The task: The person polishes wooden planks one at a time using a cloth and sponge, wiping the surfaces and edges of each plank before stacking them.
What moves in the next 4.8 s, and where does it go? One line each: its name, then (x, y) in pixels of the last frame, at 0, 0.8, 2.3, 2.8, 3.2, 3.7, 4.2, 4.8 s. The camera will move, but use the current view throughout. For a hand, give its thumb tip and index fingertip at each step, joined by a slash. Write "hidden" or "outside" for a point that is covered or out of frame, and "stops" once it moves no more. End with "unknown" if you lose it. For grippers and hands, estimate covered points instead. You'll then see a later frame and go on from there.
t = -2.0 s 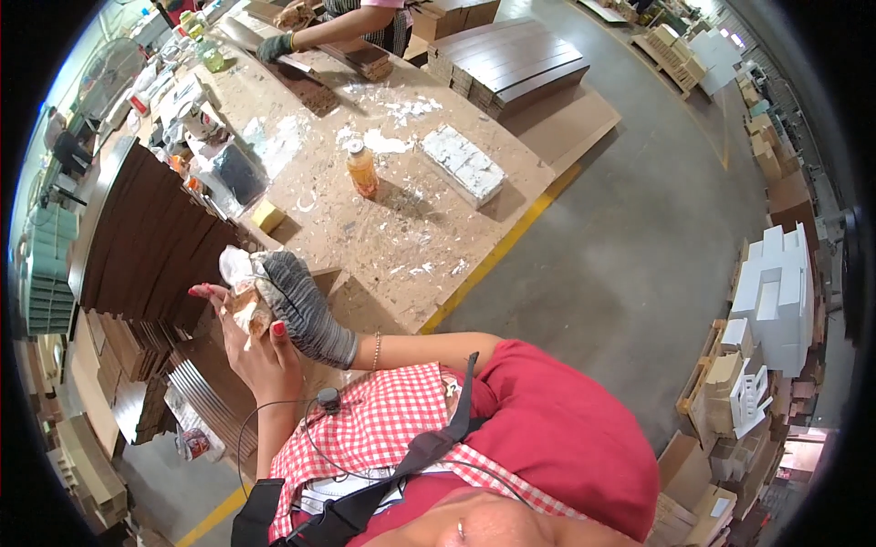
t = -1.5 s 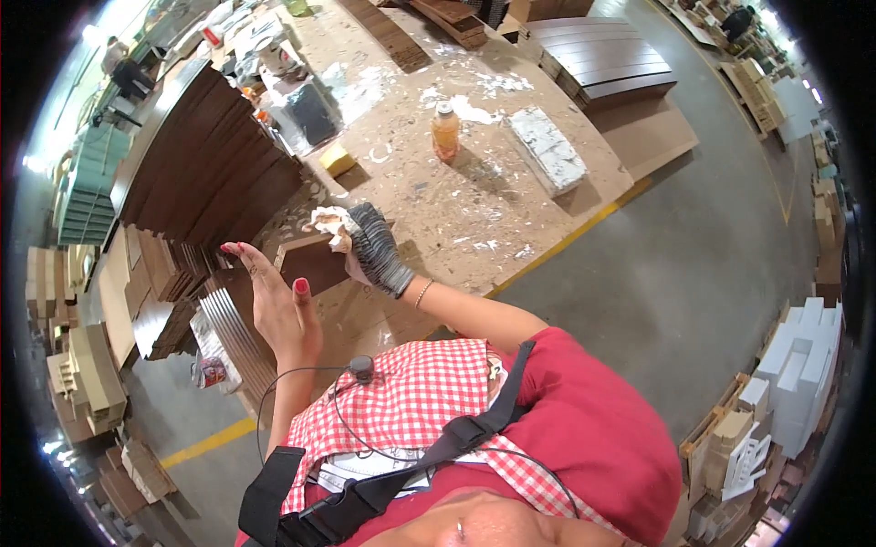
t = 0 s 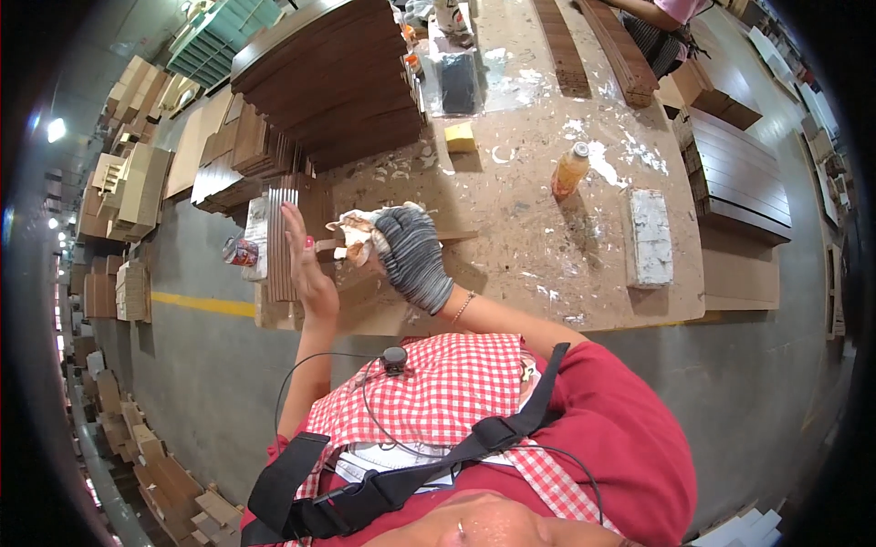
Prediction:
stained white cloth: (360, 235) (430, 262) (400, 210) (446, 220) (453, 243) (449, 257) (491, 214) (381, 215)
brown wooden plank: (445, 238) (372, 261) (375, 237) (378, 224) (376, 226) (364, 249) (360, 241) (355, 232)
left hand: (305, 245)/(287, 206) (310, 274)/(300, 241) (321, 221)/(336, 195) (300, 206)/(327, 188) (304, 201)/(326, 183) (298, 237)/(298, 243) (300, 260)/(315, 250) (296, 243)/(327, 235)
right hand: (371, 243)/(371, 222) (435, 274)/(437, 255) (390, 230)/(412, 203) (448, 229)/(455, 206) (468, 248)/(466, 227) (465, 259)/(460, 238) (507, 203)/(510, 180) (396, 240)/(387, 201)

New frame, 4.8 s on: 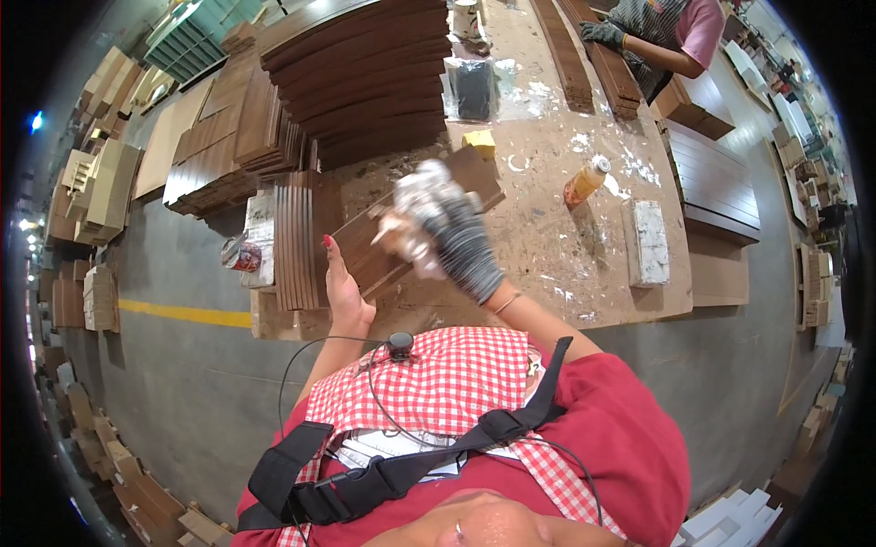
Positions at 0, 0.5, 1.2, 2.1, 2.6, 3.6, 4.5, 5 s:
stained white cloth: (413, 216) (505, 194) (416, 222) (512, 244) (508, 245) (520, 237) (532, 247) (537, 247)
brown wooden plank: (390, 232) (422, 247) (498, 230) (449, 239) (427, 271) (419, 243) (445, 258) (424, 279)
left hand: (327, 242)/(355, 234) (374, 251)/(378, 247) (362, 240)/(386, 228) (391, 213)/(398, 203) (363, 263)/(364, 263) (315, 243)/(349, 237) (346, 259)/(375, 258) (370, 276)/(379, 274)
right hand: (425, 241)/(422, 201) (526, 180)/(524, 160) (429, 245)/(426, 216) (522, 251)/(521, 236) (518, 239)/(514, 221) (537, 210)/(526, 205) (555, 217)/(542, 217) (560, 216)/(554, 206)

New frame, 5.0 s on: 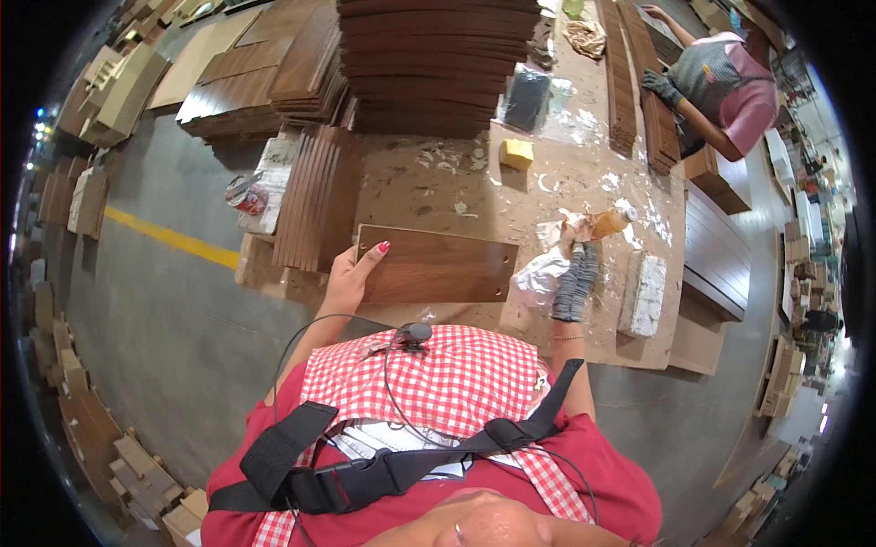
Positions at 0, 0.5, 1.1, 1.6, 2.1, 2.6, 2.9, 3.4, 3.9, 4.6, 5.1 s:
stained white cloth: (545, 267) (461, 288) (456, 289) (482, 279) (447, 294) (423, 294) stops
brown wooden plank: (437, 267) (396, 290) (416, 294) (420, 304) (408, 313) (369, 311) stops
thin metal scraper blade: (244, 187) (244, 187) (244, 187) (244, 187) (244, 187) (244, 187) (244, 187) (252, 130) (375, 155) (328, 262) (346, 266)
small cap of brown filler: hidden hidden hidden hidden hidden hidden hidden hidden (258, 204) (325, 271) (343, 273)
left hand: (378, 248)/(386, 249) (339, 273)/(352, 283) (372, 281)/(365, 287) (374, 305)/(361, 296) (374, 324)/(361, 317) (264, 260)/(257, 259) (265, 197)/(231, 197) (269, 175)/(235, 170) (270, 206)/(252, 201) (336, 281)/(318, 260) (352, 283)/(335, 264)
right hand: (573, 244)/(569, 232) (499, 293)/(494, 285) (497, 295)/(492, 283) (518, 282)/(512, 267) (495, 305)/(483, 287) (473, 271)/(458, 249) (283, 183)/(264, 170) (274, 141)/(268, 138) (394, 168)/(384, 165) (348, 257)/(346, 251) (370, 265)/(360, 256)

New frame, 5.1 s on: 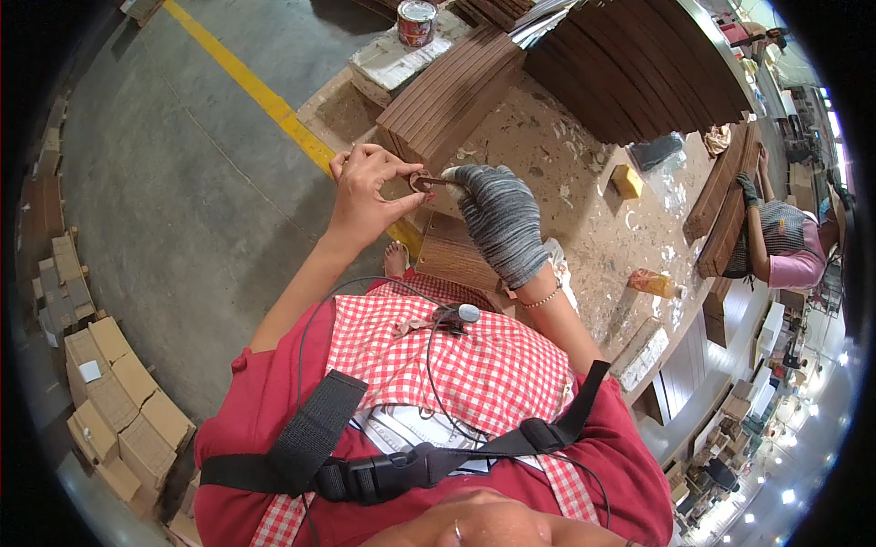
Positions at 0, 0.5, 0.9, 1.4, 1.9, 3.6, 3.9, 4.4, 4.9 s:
brown wooden plank: (458, 252) (458, 252) (458, 252) (458, 252) (458, 252) (458, 252) (458, 252) (458, 252) (493, 262)
thin metal scraper blade: (437, 179) (452, 211) (448, 217) (449, 215) hidden (529, 17) outside (425, 27) (485, 37)
small cap of brown filler: (420, 182) (411, 220) (418, 257) (419, 258) hidden hidden hidden hidden hidden
left hand: (422, 198)/(419, 168) (415, 234)/(414, 209) (423, 272)/(425, 245) (424, 273)/(427, 247) (427, 267)/(431, 239) (383, 44)/(354, 21) (381, 62)/(350, 38) (358, 194)/(361, 196) (442, 255)/(440, 256)
right hand: (460, 194)/(454, 178) (466, 221)/(467, 208) (458, 227)/(460, 214) (460, 225)/(461, 212) (470, 217)/(473, 206) (526, 41)/(517, 30) (435, 29)/(434, 17) (419, 61)/(422, 43) (527, 278)/(546, 258)

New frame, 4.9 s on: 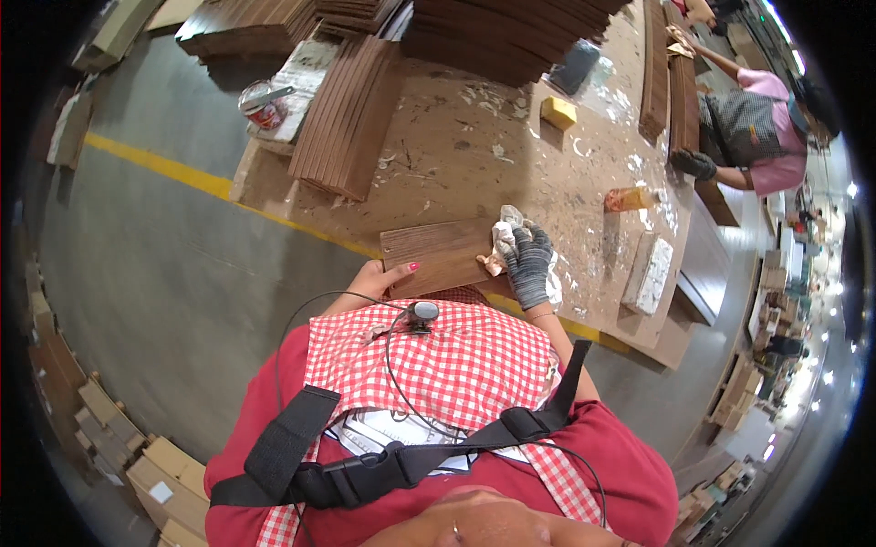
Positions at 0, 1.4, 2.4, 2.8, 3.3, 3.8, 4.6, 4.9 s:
stained white cloth: (509, 242) (496, 181) (591, 267) stops
brown wooden plank: (445, 254) (480, 247) (467, 210) (462, 227) (466, 228) (455, 243) (459, 246) (458, 237)
yellow sponge: (558, 112) (558, 112) (558, 112) (558, 112) (527, 130) (444, 171) (456, 194) (502, 210)
left hand: (408, 265)/(410, 266) (437, 248)/(440, 218) (376, 193)/(385, 176) (407, 214)/(408, 203) (425, 221)/(417, 203) (430, 223)/(421, 203) (422, 231)/(416, 208) (421, 231)/(411, 206)
right hand: (501, 249)/(511, 222) (482, 176)/(483, 153) (575, 215)/(589, 204) (550, 126)/(563, 95) (557, 141)/(531, 120) (446, 185)/(470, 148) (454, 202)/(475, 176) (500, 211)/(515, 196)

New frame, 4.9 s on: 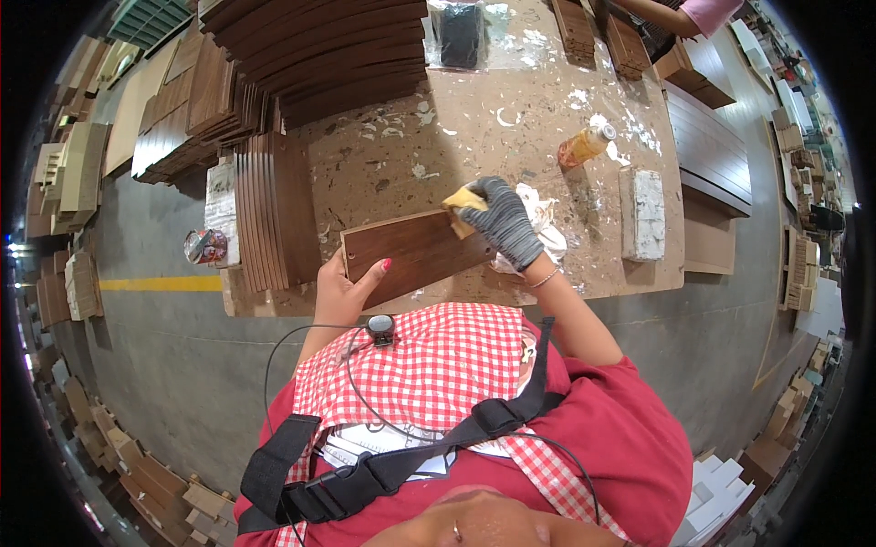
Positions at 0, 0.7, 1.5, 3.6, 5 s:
stained white cloth: (538, 226) (538, 226) (506, 223) (546, 210) (499, 226)
brown wooden plank: (418, 254) (431, 256) (393, 236) (396, 186) (409, 177)
yellow sponge: (464, 209) (537, 170) (491, 160) hidden hidden
left hand: (384, 262)/(371, 244) (380, 275)/(372, 259) (328, 238)/(331, 230) (281, 200)/(310, 191) (271, 185)/(323, 176)
right hand: (458, 212)/(468, 191) (530, 170)/(543, 152) (514, 243)/(517, 218) (529, 172)/(535, 155) (529, 189)/(524, 171)

